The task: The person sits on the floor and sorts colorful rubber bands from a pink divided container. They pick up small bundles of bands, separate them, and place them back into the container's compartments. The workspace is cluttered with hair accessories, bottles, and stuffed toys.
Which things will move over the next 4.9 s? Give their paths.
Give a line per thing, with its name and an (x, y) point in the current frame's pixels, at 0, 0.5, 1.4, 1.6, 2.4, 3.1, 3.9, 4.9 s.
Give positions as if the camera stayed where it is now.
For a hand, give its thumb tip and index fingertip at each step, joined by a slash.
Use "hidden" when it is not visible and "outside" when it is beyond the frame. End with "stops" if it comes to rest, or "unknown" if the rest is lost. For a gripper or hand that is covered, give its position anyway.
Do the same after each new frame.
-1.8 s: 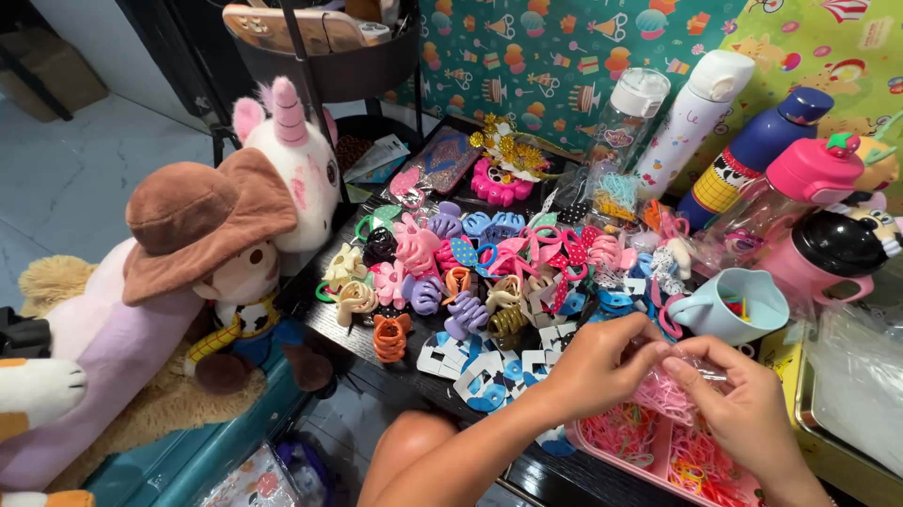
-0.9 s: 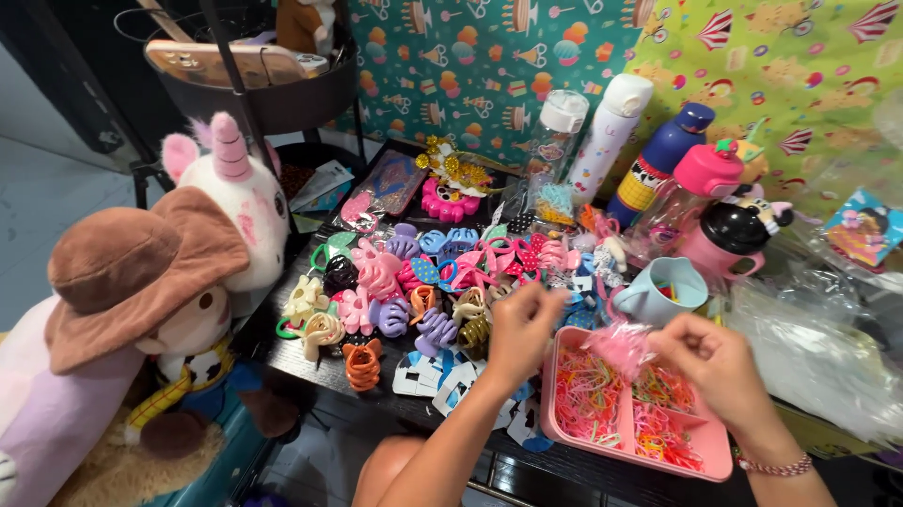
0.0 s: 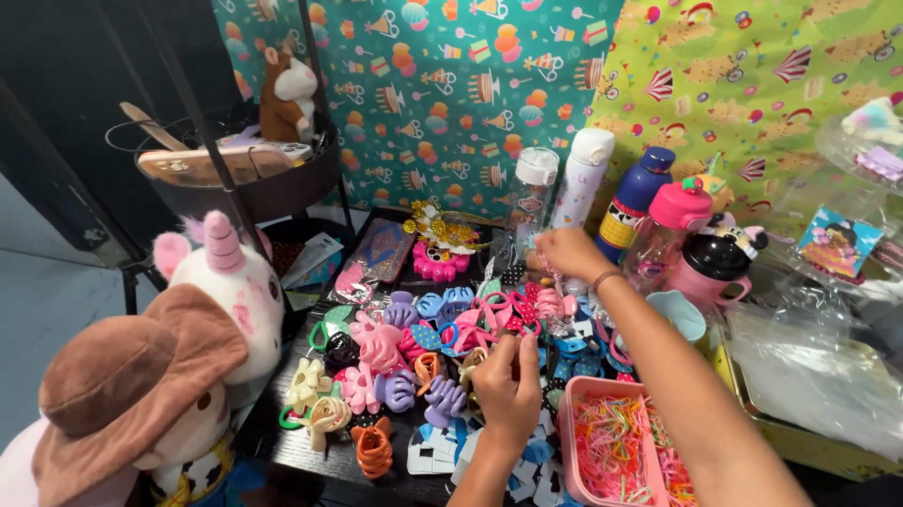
small clear plastic bag: hidden hidden hidden hidden (736, 342) (659, 330) (640, 401) (649, 404)
left hand: (527, 339)/(528, 369) (568, 359)/(565, 350) (795, 401)/(814, 350) (798, 377)/(799, 375) (715, 308)/(718, 312) (632, 314)/(641, 322) (627, 388)/(618, 370) (641, 395)/(615, 418)
right hand: (539, 236)/(531, 252) (696, 285)/(697, 283) (892, 395)/(858, 379) (879, 399)/(842, 385) (841, 377)/(867, 309) (894, 401)/(894, 337) (661, 387)/(674, 393) (698, 397)/(691, 396)

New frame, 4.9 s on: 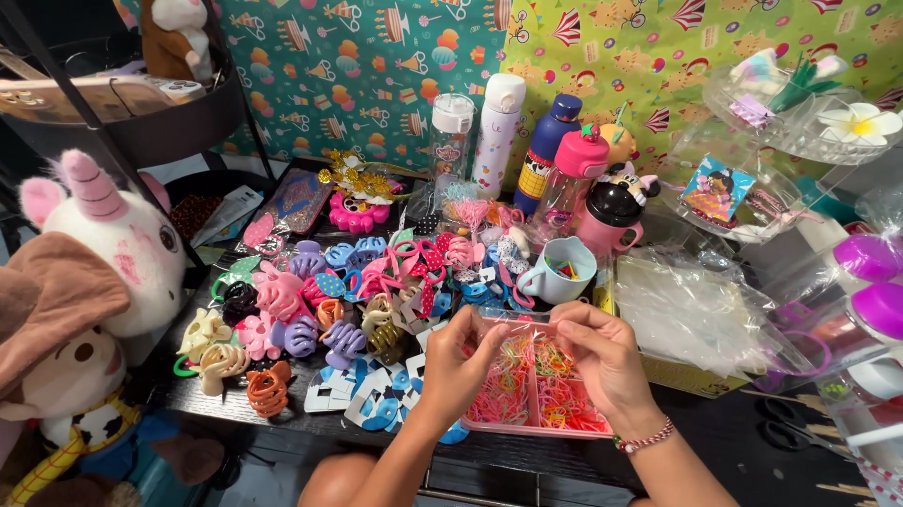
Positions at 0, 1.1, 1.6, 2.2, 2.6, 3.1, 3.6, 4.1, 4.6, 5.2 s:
small clear plastic bag: (516, 335) (508, 352) (515, 348) (508, 353) (500, 354) (451, 325) (448, 327) (450, 325) (453, 326) (478, 318)
small pink rubber band bundle: hidden hidden hidden hidden hidden hidden hidden hidden (549, 321) (498, 305)
left hand: (506, 327)/(483, 348) (526, 355)/(520, 327) (502, 339)/(519, 338) (493, 330)/(518, 334) (495, 331)/(519, 328) (429, 298)/(462, 289) (420, 304)/(450, 289) (438, 311)/(449, 289) (451, 315)/(459, 297) (460, 320)/(472, 300)
right hand: (561, 328)/(556, 327) (538, 347)/(521, 338) (525, 372)/(522, 379) (523, 378)/(501, 356) (521, 380)/(499, 359) (551, 342)/(535, 339) (508, 372)/(509, 372) (480, 381)/(488, 382) (547, 322)/(556, 307) (497, 299)/(506, 305)

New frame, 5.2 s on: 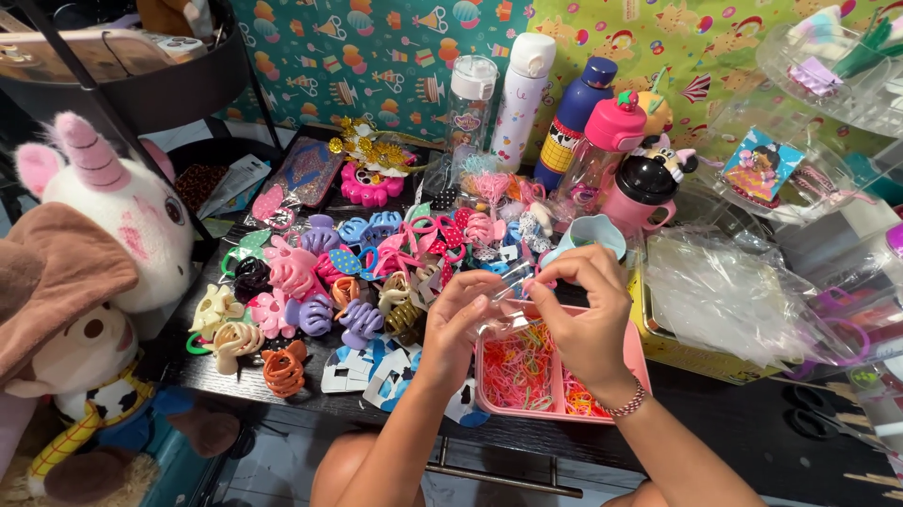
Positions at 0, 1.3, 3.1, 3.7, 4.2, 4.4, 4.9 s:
small clear plastic bag: (505, 299) (491, 321) (464, 282) (464, 291) (474, 292) stops
left hand: (485, 300)/(497, 279) (518, 374)/(520, 286) (446, 280)/(462, 258) (458, 282)/(460, 269) (482, 287)/(467, 278) (494, 296)/(473, 286) (493, 297)/(476, 288)
right hand: (527, 279)/(537, 286) (526, 292)/(495, 302) unknown

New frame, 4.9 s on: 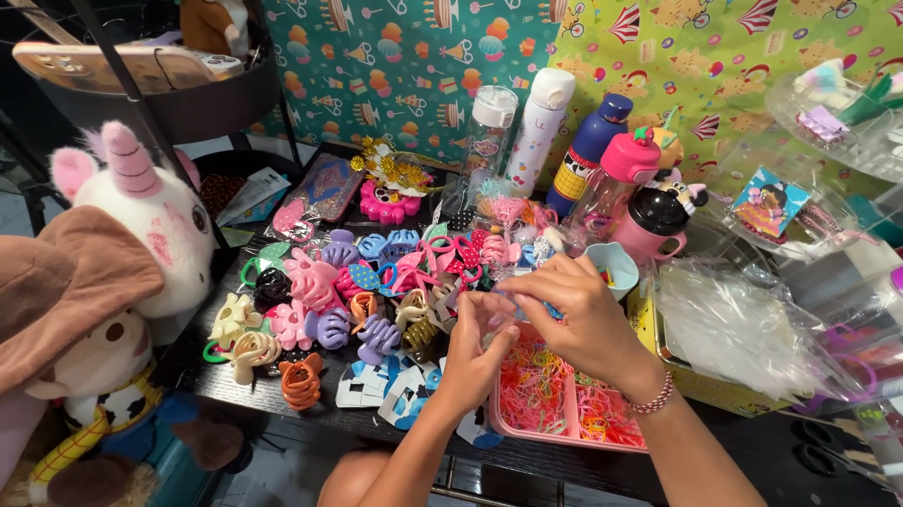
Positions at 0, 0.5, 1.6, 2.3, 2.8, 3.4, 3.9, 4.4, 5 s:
small clear plastic bag: (497, 314) (501, 329) (479, 322) (489, 316) (516, 325) (537, 280) (567, 257) (567, 264) (574, 250)
left hand: (513, 324)/(495, 314) (532, 350)/(514, 302) (477, 313)/(492, 298) (504, 324)/(500, 300) (545, 340)/(528, 309) (562, 296)/(549, 270) (589, 279)/(572, 258) (593, 285)/(577, 262) (598, 266)/(586, 244)
right hand: (518, 298)/(500, 296) (526, 337)/(527, 344) (538, 383)/(542, 374) (560, 364)/(555, 364) (581, 304)/(571, 302) (606, 318)/(597, 307) (576, 337)/(589, 331) (584, 335)/(590, 334) (581, 352)/(580, 351)

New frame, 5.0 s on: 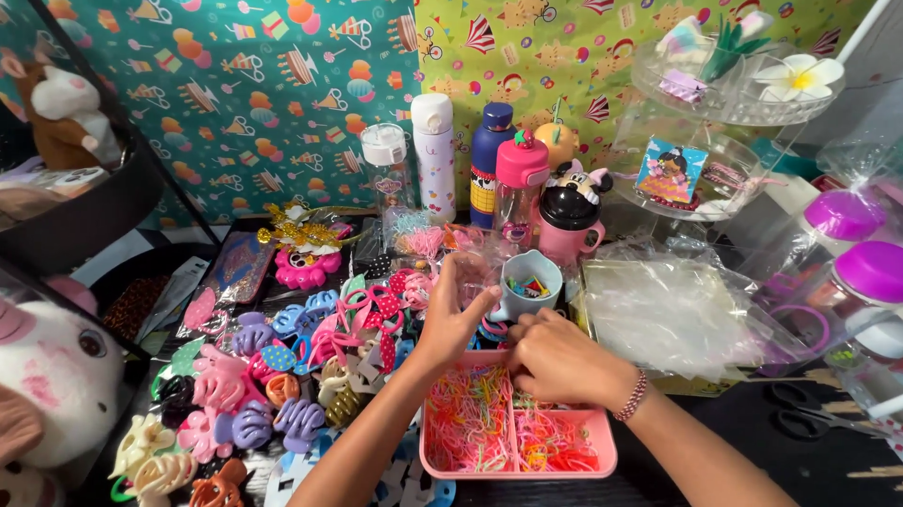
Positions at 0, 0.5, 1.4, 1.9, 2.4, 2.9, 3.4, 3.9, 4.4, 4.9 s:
small clear plastic bag: (474, 279) (468, 287) (484, 305) (482, 312) (456, 292) (462, 295) (463, 298) (463, 297) (459, 301) (466, 331)
left hand: (502, 289)/(486, 269) (492, 299)/(474, 271) (500, 326)/(486, 290) (503, 327)/(493, 293) (460, 288)/(460, 269) (469, 298)/(472, 273) (469, 298)/(476, 276) (469, 299)/(475, 282) (454, 290)/(474, 277) (472, 326)/(482, 297)
right hand: (516, 381)/(517, 378) (522, 315)/(514, 322) (530, 304)/(515, 303) (519, 309)/(488, 297) (542, 341)/(532, 349) (516, 386)/(511, 389) (522, 399)/(531, 389) (543, 411)/(529, 414) (526, 439)/(535, 443) (544, 381)/(543, 381)

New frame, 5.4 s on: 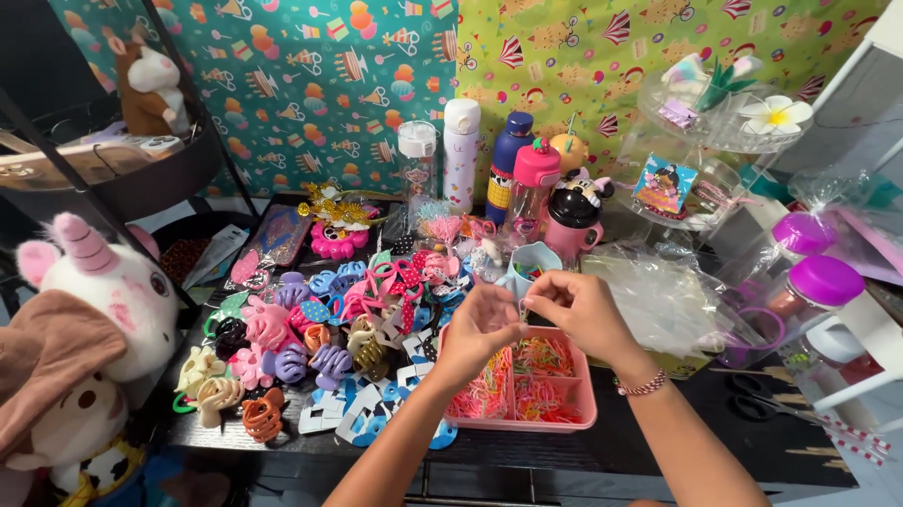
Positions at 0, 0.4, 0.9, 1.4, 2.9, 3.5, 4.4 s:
small clear plastic bag: (497, 310) (497, 317) (508, 302) (485, 313) (477, 319) (477, 326) (499, 331)
left hand: (525, 328)/(510, 296) (520, 335)/(510, 309) (531, 332)/(516, 304) (503, 320)/(498, 304) (499, 326)/(496, 315) (499, 339)/(492, 317) (522, 356)/(516, 334)
right hand: (529, 302)/(527, 303) (551, 285)/(547, 285) (521, 284)/(520, 282) (556, 377)/(539, 371) (546, 376)/(538, 369) (541, 360)/(537, 361) (529, 311)/(526, 312)

